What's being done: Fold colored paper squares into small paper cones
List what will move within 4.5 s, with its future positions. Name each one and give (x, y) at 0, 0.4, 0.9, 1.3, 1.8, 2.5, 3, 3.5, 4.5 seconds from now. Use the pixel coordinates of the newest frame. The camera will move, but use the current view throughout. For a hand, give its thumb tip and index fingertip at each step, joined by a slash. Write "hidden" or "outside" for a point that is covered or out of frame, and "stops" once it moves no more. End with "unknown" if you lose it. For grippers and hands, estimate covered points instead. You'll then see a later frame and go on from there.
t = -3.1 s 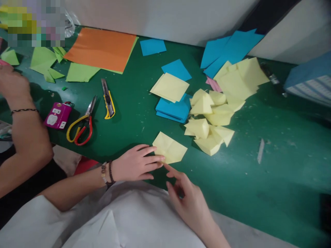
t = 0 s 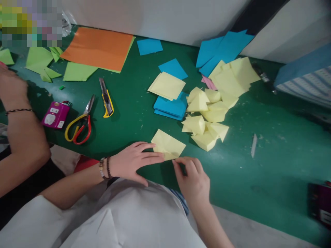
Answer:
pale yellow origami paper: (167, 145) (168, 146) (167, 153) (169, 155) (167, 152) stops
left hand: (151, 188)/(164, 159) (152, 187)/(163, 155) (149, 178)/(157, 163) (151, 181)/(158, 161) (151, 181)/(158, 164) (151, 180)/(162, 164) (155, 185)/(162, 165) (154, 185)/(162, 165) (154, 183)/(165, 158)
right hand: (177, 161)/(179, 162) (163, 164)/(161, 167) (183, 162)/(176, 161) (178, 171)/(169, 168) (172, 157)/(170, 157) (171, 158)/(167, 156) (178, 162)/(174, 157) (169, 182)/(167, 175) (156, 171)/(155, 177)

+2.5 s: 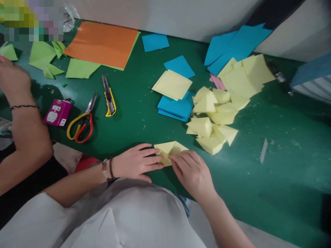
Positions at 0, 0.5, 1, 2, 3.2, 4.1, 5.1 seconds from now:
left hand: (152, 182)/(164, 166) (156, 187)/(164, 167) (155, 187)/(164, 166) (155, 186)/(167, 160) (154, 178)/(160, 165) (154, 181)/(165, 167) (159, 184)/(168, 166)
right hand: (173, 160)/(169, 158) (181, 164)/(177, 159) (171, 184)/(169, 178) (158, 173)/(157, 179) (180, 165)/(176, 162) (176, 156)/(173, 154) (180, 159)/(176, 156)

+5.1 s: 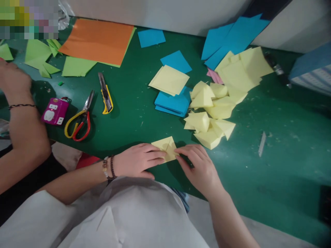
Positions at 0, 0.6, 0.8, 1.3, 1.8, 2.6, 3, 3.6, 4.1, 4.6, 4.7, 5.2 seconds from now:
left hand: (157, 180)/(166, 161) (156, 180)/(167, 161) (155, 180)/(165, 164) (154, 182)/(163, 164) (153, 185)/(164, 164) (153, 186)/(167, 162) (154, 188)/(167, 161) (154, 189)/(165, 161) (154, 187)/(165, 161) (153, 186)/(165, 162) (155, 186)/(167, 159) (156, 185)/(169, 155)
right hand: (177, 155)/(173, 151) (174, 154)/(169, 152) (174, 154)/(169, 152) (175, 156)/(169, 154) (175, 164)/(169, 159) (173, 161)/(168, 152) (173, 163)/(169, 152) (177, 166)/(175, 156) (178, 172)/(176, 171) (179, 156)/(179, 158) (177, 158)/(177, 160) (162, 164)/(161, 169)

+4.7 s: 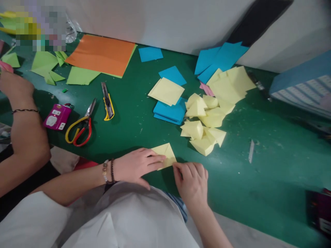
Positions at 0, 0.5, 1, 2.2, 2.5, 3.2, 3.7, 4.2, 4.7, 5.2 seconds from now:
pale yellow origami paper: (164, 156) (165, 156) (165, 159) (154, 154) (158, 150) (151, 153) (156, 151) (157, 154) stops
left hand: (154, 192)/(166, 165) (154, 191)/(167, 161) (153, 190)/(161, 169) (156, 142)/(161, 142) (151, 144)/(155, 141) (148, 157)/(149, 159) (145, 150)/(150, 151) (150, 163)/(155, 162) (155, 166)/(156, 165) (153, 168)/(156, 165)
right hand: (175, 164)/(175, 166) (160, 170)/(159, 175) (179, 162)/(177, 156) (165, 150)/(164, 139) (169, 148)/(168, 142) (167, 150)/(163, 143) (170, 159)/(164, 152) (165, 154)/(164, 156) (164, 152)/(163, 156) (164, 149)/(167, 155)

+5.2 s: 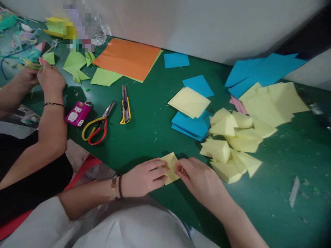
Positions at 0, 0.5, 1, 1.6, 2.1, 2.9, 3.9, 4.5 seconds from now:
left hand: (164, 183)/(167, 180) (163, 184)/(166, 180) (163, 184)/(170, 179) (163, 184)/(168, 179) (163, 184)/(169, 179) (163, 184)/(169, 180) (164, 188)/(172, 174) (163, 193)/(173, 181)
right hand: (179, 165)/(181, 173) (180, 165)/(182, 175) (180, 167)/(181, 175) (194, 184)/(193, 183) (182, 199)/(180, 199) (188, 176)/(190, 178) (171, 189)/(171, 197) (185, 172)/(189, 163)

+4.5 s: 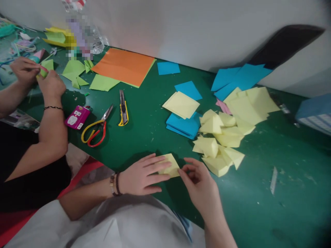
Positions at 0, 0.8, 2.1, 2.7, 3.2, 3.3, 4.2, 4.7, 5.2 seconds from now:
pale yellow origami paper: (169, 166) (183, 160) (192, 155) (191, 150) (191, 149) (189, 151) (191, 158) (190, 157) (192, 160)
left hand: (161, 188)/(170, 176) (178, 160)/(180, 149) (183, 163)/(191, 155) (184, 148)/(188, 145) (191, 146)/(190, 149) (190, 146)/(191, 150) (188, 145)/(188, 146) (185, 141)/(185, 144) (187, 148)/(182, 149)
right hand: (181, 168)/(184, 160) (192, 159)/(194, 149) (210, 149)/(214, 149) (202, 152)/(208, 161) (204, 152)/(210, 143) (203, 153)/(203, 147) (203, 162)/(196, 163) (206, 154)/(205, 157) (199, 154)/(202, 157)

